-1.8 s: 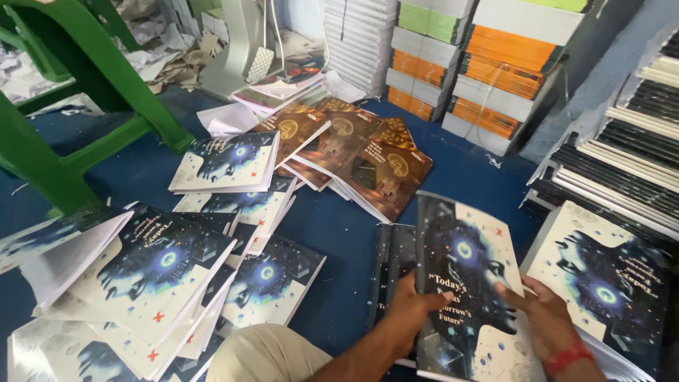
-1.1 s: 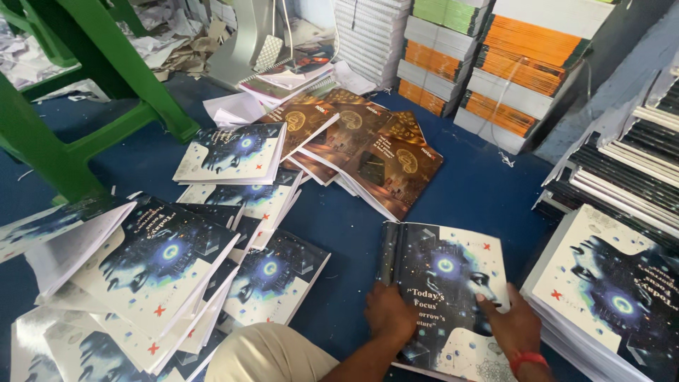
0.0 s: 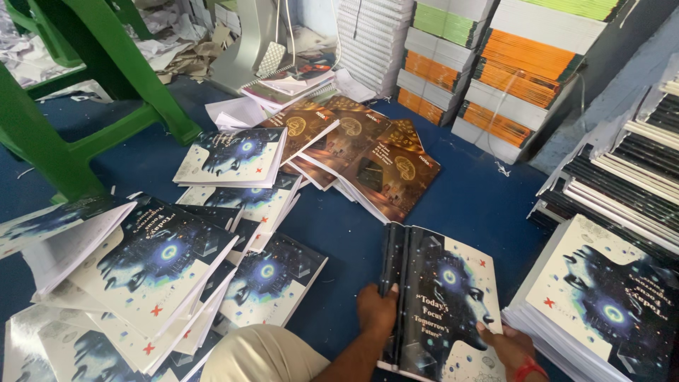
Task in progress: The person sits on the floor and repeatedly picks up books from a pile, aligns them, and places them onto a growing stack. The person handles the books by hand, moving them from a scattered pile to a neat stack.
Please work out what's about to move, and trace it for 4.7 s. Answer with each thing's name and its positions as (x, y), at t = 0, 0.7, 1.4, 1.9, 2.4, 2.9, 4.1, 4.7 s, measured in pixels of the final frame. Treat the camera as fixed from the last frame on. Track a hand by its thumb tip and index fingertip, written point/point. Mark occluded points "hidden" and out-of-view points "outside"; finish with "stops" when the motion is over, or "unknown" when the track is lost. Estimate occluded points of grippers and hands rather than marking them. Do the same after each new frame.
blue and white face-cover notebook: (450, 306) (447, 292) (447, 292) (447, 292) hidden hidden hidden hidden
small stack of black-spined notebooks: (393, 292) (393, 292) (393, 292) (393, 292) hidden hidden (394, 274) (387, 271)
blue and white face-cover notebook: (153, 262) (153, 262) (155, 219) (270, 166) (472, 246) (442, 279) (459, 282) (445, 282)
left hand: (399, 279)/(386, 287) (250, 222)/(253, 205) (194, 250)/(232, 206) (321, 163)/(329, 136) (430, 159)/(424, 156) (414, 209)/(409, 207) (400, 248)/(391, 265) (420, 267)/(385, 267)
right hand: (471, 319)/(479, 317) (474, 309)/(477, 309) (473, 301)/(481, 301) (470, 298)/(473, 298) (501, 288)/(483, 289) (461, 304)/(468, 305) (485, 302)/(486, 301) (466, 298)/(464, 298)

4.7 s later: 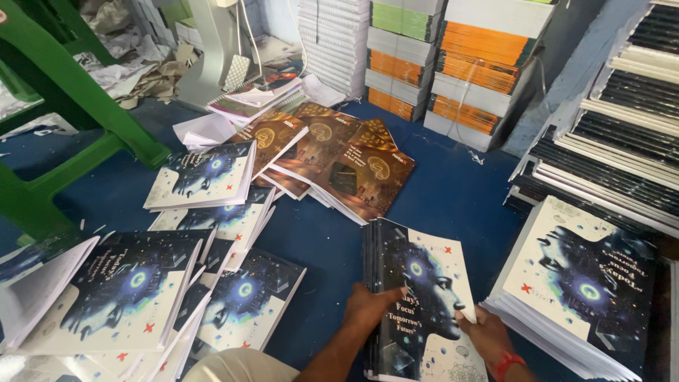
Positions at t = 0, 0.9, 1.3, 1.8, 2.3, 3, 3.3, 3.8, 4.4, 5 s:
small stack of black-spined notebooks: (373, 297) (408, 295) (413, 299) (411, 290) (421, 300) (406, 312) (400, 305) (501, 277) (569, 287) (557, 297)
blue and white face-cover notebook: (426, 308) (420, 320) (423, 329) (419, 327) (429, 335) (437, 342) (458, 344) (615, 289) (640, 261) (617, 272)
left hand: (404, 291)/(372, 292) (392, 311)/(411, 282) (406, 332)/(395, 284) (357, 322)/(341, 254) (361, 320)/(365, 282) (412, 329)/(410, 302) (423, 329)/(409, 294) (523, 248)/(508, 228) (560, 228)/(552, 236) (556, 242)/(537, 248)
right hand: (454, 312)/(453, 311) (463, 329)/(501, 256) (468, 336)/(486, 279) (476, 338)/(494, 267) (477, 337)/(485, 293) (479, 333)/(482, 293) (504, 325)/(551, 282) (581, 331)/(558, 321) (648, 298)/(621, 306) (617, 300)/(606, 314)

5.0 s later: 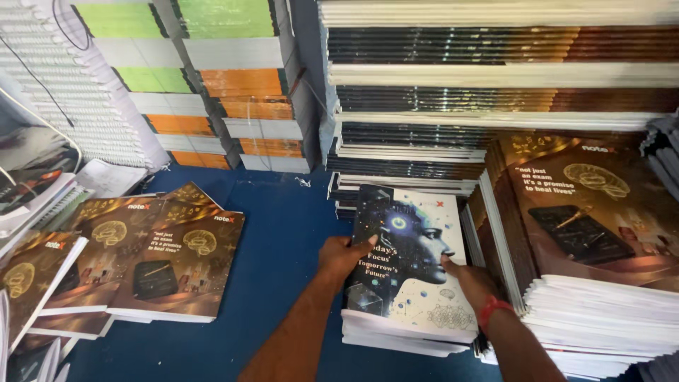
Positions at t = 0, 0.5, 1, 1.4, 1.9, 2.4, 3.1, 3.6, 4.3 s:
blue and white face-cover notebook: (408, 260) (410, 255) (413, 245) stops
blue and white face-cover notebook: outside outside outside outside outside outside outside (228, 364) (275, 370)
left hand: (377, 238)/(370, 246) (346, 275)/(329, 277) (195, 379)/(175, 356) outside outside (161, 354)/(155, 345) outside (212, 366)/(207, 357) outside
right hand: (443, 259)/(444, 271) (438, 253)/(473, 256) (328, 351)/(330, 332) (339, 356)/(338, 337) (321, 374)/(321, 353) outside/(325, 370) outside (295, 378)/(296, 364) outside/(324, 373)

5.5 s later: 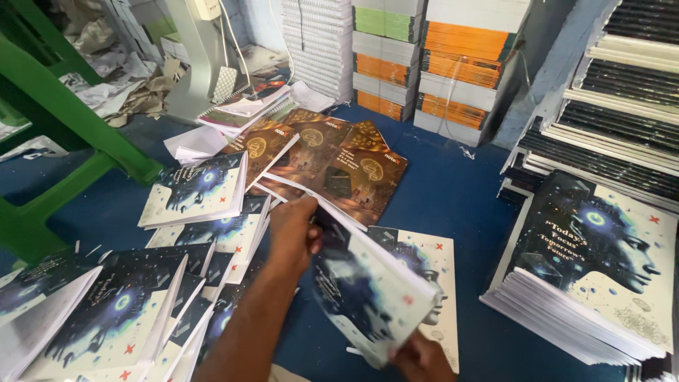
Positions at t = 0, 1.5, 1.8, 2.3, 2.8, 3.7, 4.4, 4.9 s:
blue and white face-cover notebook: (369, 281) (408, 300) (407, 299) (407, 299) (407, 299) (407, 299) hidden hidden
blue and white face-cover notebook: (228, 318) (230, 313) (235, 314) (244, 322) (261, 298) (413, 246) (412, 295) (412, 295)
left hand: (311, 202)/(312, 212) (273, 312)/(290, 290) (263, 317)/(280, 299) (263, 299)/(276, 282) (272, 259)/(277, 244) (313, 202)/(302, 187) (217, 278)/(170, 263) (191, 297)/(180, 268)
right hand: (390, 345)/(399, 315) (434, 310)/(444, 298) (440, 314)/(467, 291) (438, 317)/(451, 285) (411, 339)/(423, 293) (445, 282)/(446, 271) (441, 313)/(453, 308) (447, 299)/(474, 281)

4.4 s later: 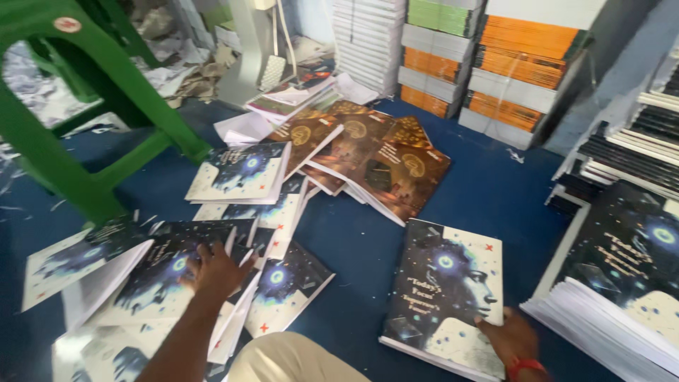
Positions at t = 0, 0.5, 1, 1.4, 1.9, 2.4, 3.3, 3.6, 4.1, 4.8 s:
blue and white face-cover notebook: (164, 278) (169, 277) (177, 277) (249, 229) (404, 226) (458, 287) (450, 297) stops
blue and white face-cover notebook: hidden hidden hidden hidden (169, 290) (169, 290) (169, 290) (169, 292) (171, 282) (345, 269)
left hand: (258, 258)/(217, 239) (234, 272)/(225, 245) (239, 278)/(241, 271) (271, 208)/(271, 199) (374, 161)/(390, 145) (321, 190)/(327, 183) (230, 285)/(209, 267) (224, 294)/(233, 261) (208, 278)/(211, 278) (317, 176)/(319, 172)
right hand: (475, 318)/(488, 314) (483, 304)/(515, 288) (479, 309)/(494, 285) (457, 308)/(469, 281) (403, 285)/(427, 246) (479, 296)/(481, 283) (485, 305)/(498, 300) (483, 307)/(512, 296) (487, 308)/(511, 279) (361, 335)/(402, 253)

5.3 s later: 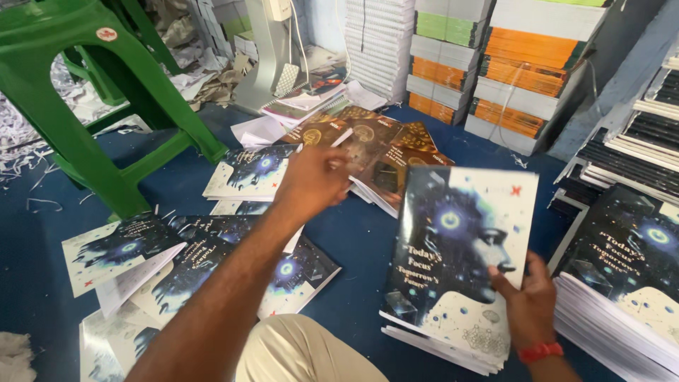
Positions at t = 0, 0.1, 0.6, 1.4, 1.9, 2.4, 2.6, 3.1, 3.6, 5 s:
blue and white face-cover notebook: (462, 255) (454, 280) (449, 283) (452, 291) (452, 291) (452, 291) (452, 291) (452, 291) (452, 291) (445, 285)
blue and white face-cover notebook: (189, 278) (189, 278) (189, 278) (189, 278) (191, 285) (217, 271) (257, 249) hidden (550, 197) (473, 278)
left hand: (350, 167)/(353, 160) (329, 184)/(332, 187) (262, 262)/(252, 251) (293, 256)/(279, 229) (260, 293)/(268, 263) (251, 245)/(258, 214) (256, 204)/(258, 185) (311, 135)/(309, 98) (320, 163)/(330, 156) (459, 286)/(422, 272)
right hand: (491, 271)/(506, 254) (480, 289)/(499, 272) (481, 300)/(502, 292) (489, 296)/(512, 286) (490, 294)/(504, 277) (466, 295)/(481, 269) (454, 302)/(476, 268) (425, 278)/(448, 240) (579, 265)/(578, 253) (499, 317)/(496, 317)

